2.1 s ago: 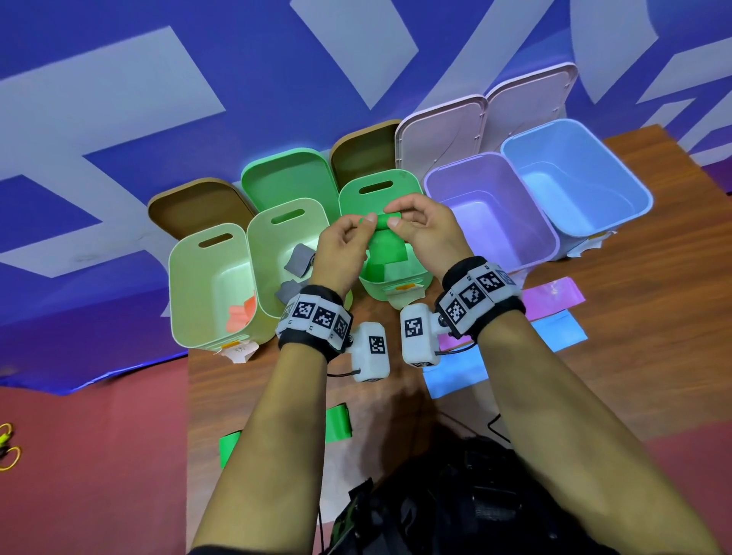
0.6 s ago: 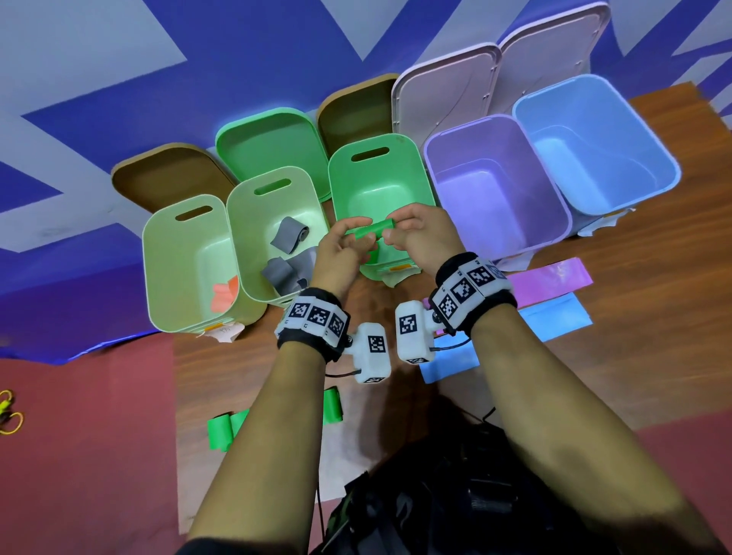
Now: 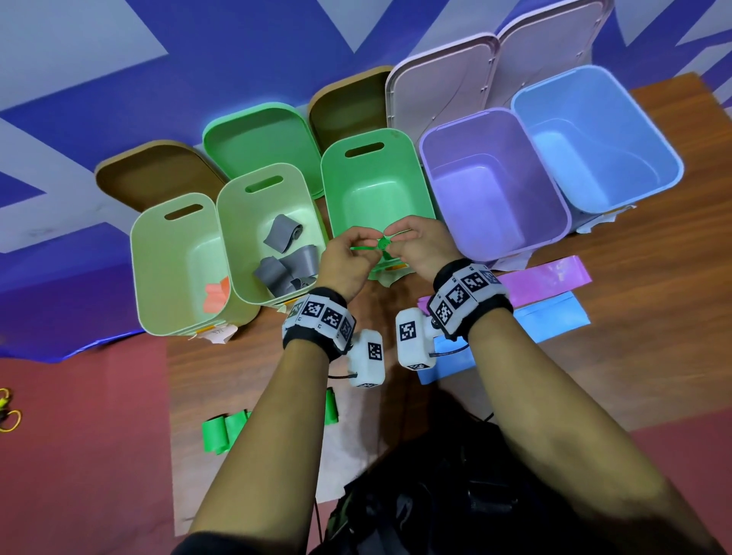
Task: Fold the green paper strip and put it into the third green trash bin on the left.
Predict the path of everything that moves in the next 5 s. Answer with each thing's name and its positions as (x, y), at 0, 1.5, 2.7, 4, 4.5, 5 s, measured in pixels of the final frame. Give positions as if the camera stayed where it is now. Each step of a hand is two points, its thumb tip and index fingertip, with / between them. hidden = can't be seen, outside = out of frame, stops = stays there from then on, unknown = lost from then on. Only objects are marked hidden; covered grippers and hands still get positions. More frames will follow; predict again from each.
green paper strip: (224, 431) (224, 431) (226, 433) (363, 261) (366, 250) (370, 258)
left hand: (375, 254)/(381, 239) (209, 428)/(208, 421) (224, 411)/(227, 395) (351, 215)/(354, 200) (356, 205)/(354, 191) (361, 204)/(362, 205)
right hand: (388, 250)/(382, 236) (217, 410)/(205, 411) (221, 393)/(209, 388) (370, 206)/(368, 205) (365, 192)/(365, 192) (375, 197)/(371, 196)

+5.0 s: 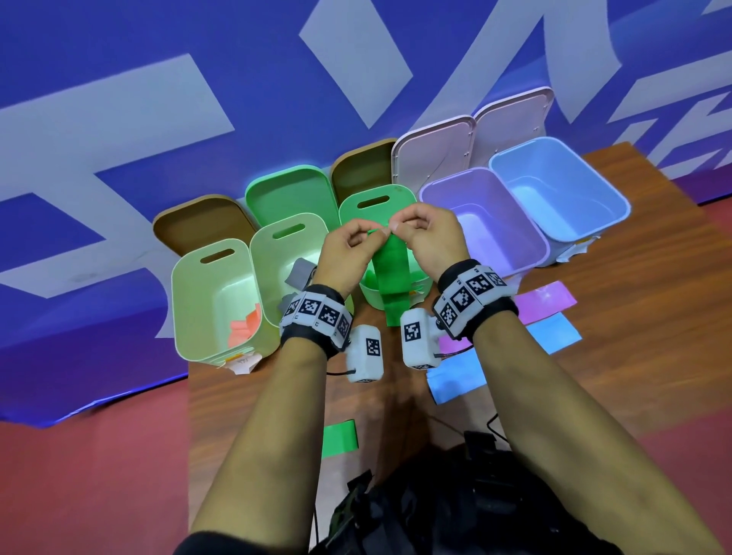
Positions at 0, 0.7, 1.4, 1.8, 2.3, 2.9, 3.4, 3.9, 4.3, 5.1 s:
green paper strip: (392, 272) (384, 272) (386, 273) (383, 270) (385, 268) (387, 267) (384, 264) (383, 263) stops

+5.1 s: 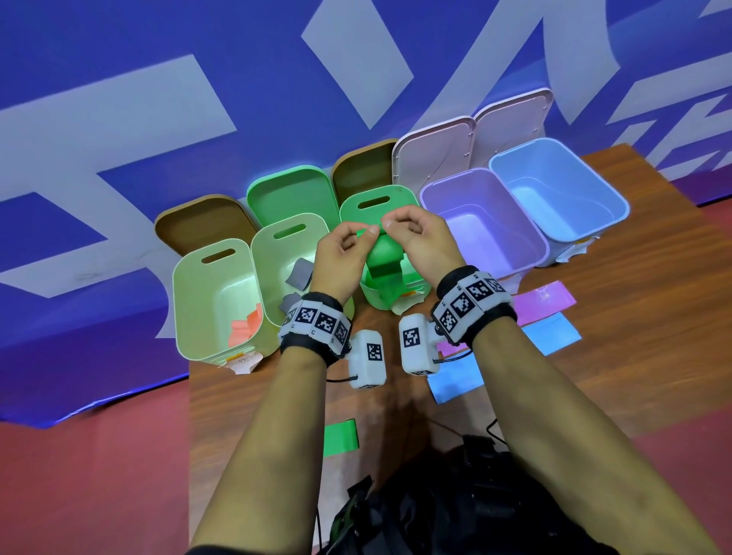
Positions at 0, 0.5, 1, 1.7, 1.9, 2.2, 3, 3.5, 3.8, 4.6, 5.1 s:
green paper strip: (384, 256) (383, 254) (380, 253) (385, 251) (385, 248) (383, 249) (383, 248) (380, 239) (381, 234) (389, 231) (386, 246)
left hand: (375, 228)/(376, 232) (371, 227)/(375, 232) (371, 228)/(374, 232) (376, 229)/(379, 226) (379, 233)/(378, 221) (375, 227)/(377, 225) (376, 227)/(376, 227) (379, 228)/(379, 222) (376, 223)/(381, 222) (378, 231)/(382, 230) (388, 251)/(386, 243)
right hand: (386, 223)/(382, 222) (389, 227)/(383, 222) (388, 226)/(383, 219) (388, 223)/(383, 211) (388, 219)/(385, 217) (388, 219)/(385, 215) (386, 227)/(383, 218) (387, 222)/(386, 219) (386, 222)/(386, 215) (392, 234)/(390, 217) (393, 245)/(396, 233)

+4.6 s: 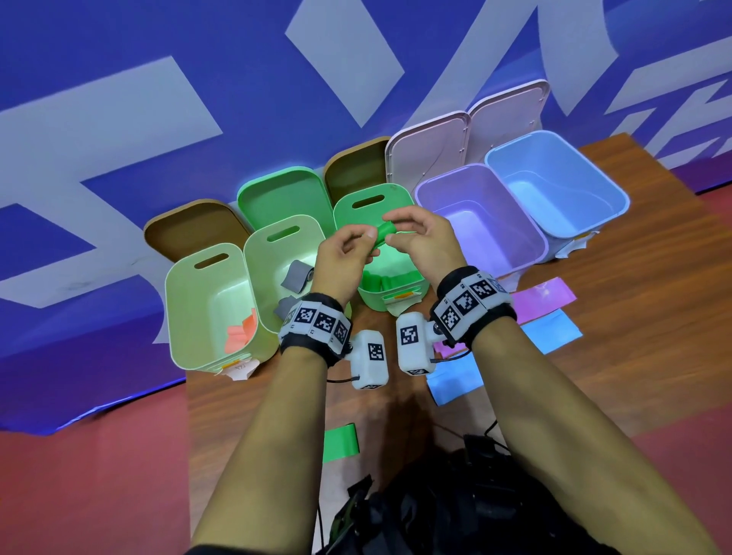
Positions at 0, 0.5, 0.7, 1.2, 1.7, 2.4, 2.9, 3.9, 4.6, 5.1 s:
green paper strip: (383, 233) (380, 249) (378, 249) (387, 261) (387, 265) hidden hidden hidden hidden hidden
green paper strip: (340, 442) (340, 442) (340, 442) (340, 442) (340, 442) (340, 442) (340, 442) (281, 444) (333, 363) (348, 296)
left hand: (372, 234)/(376, 233) (383, 254)/(381, 245) (381, 257)/(376, 248) (374, 272)/(381, 260) (380, 276)/(383, 264) (335, 319)/(337, 311) (325, 399)/(328, 389) (345, 434)/(347, 427) (338, 336)/(330, 331) (334, 267)/(338, 250)
right hand: (386, 236)/(383, 219) (387, 248)/(391, 234) (384, 248)/(391, 238) (385, 268)/(389, 251) (393, 273)/(388, 258) (348, 311)/(337, 309) (339, 387)/(329, 384) (357, 426)/(345, 420) (350, 329)/(340, 323) (349, 261)/(345, 251)

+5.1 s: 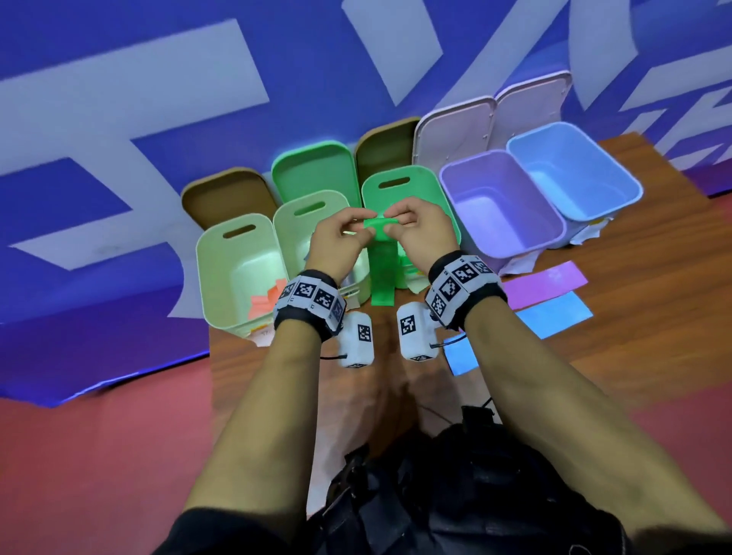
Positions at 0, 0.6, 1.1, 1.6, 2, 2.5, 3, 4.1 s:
green paper strip: (383, 259) (384, 238) (394, 238) stops
left hand: (374, 230)/(377, 214) (370, 206)/(370, 195) (389, 202)/(390, 189) (375, 197)/(377, 193) (372, 197)/(376, 198) (379, 198)/(379, 187) (375, 191)/(377, 211) (383, 204)/(385, 199)
right hand: (385, 227)/(384, 216) (383, 201)/(382, 190) (405, 199)/(401, 190) (386, 200)/(388, 191) (389, 203)/(386, 190) (391, 188)/(387, 188) (394, 196)/(391, 189) (395, 189)/(403, 216)

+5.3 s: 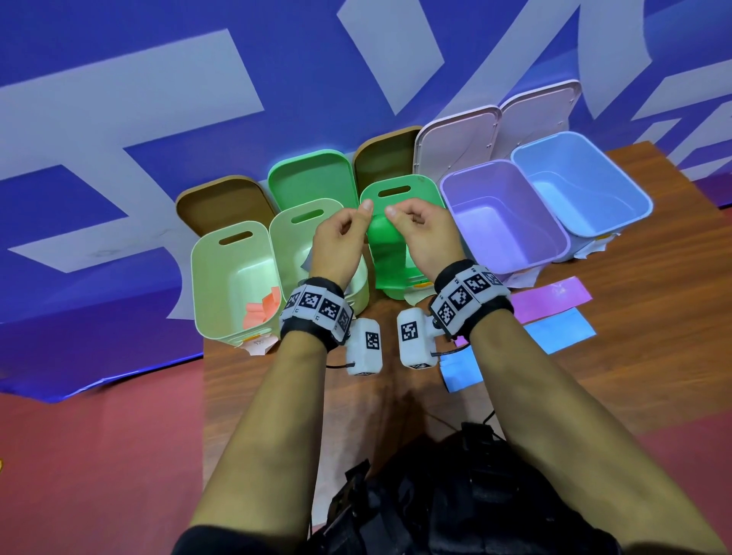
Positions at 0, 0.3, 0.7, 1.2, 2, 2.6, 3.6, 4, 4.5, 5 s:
green paper strip: (388, 248) (394, 253) (387, 244) (390, 230) (390, 237) (388, 226) (389, 244) (385, 235) (388, 230) (413, 222)
left hand: (371, 206)/(371, 229) (377, 222)/(378, 216) (371, 202)/(374, 226) (368, 205)/(380, 215) (383, 213)/(386, 201) (389, 222)/(386, 207) (383, 224)/(386, 220) (385, 230)/(381, 217) (393, 230)/(393, 214) (414, 233)/(411, 215)
right hand: (388, 208)/(388, 219) (393, 202)/(395, 220) (388, 206)/(390, 208) (393, 209)/(392, 212) (400, 210)/(397, 208) (398, 216)/(399, 205) (403, 227)/(395, 212) (398, 219)/(390, 207) (407, 218)/(399, 207) (430, 214)/(430, 211)

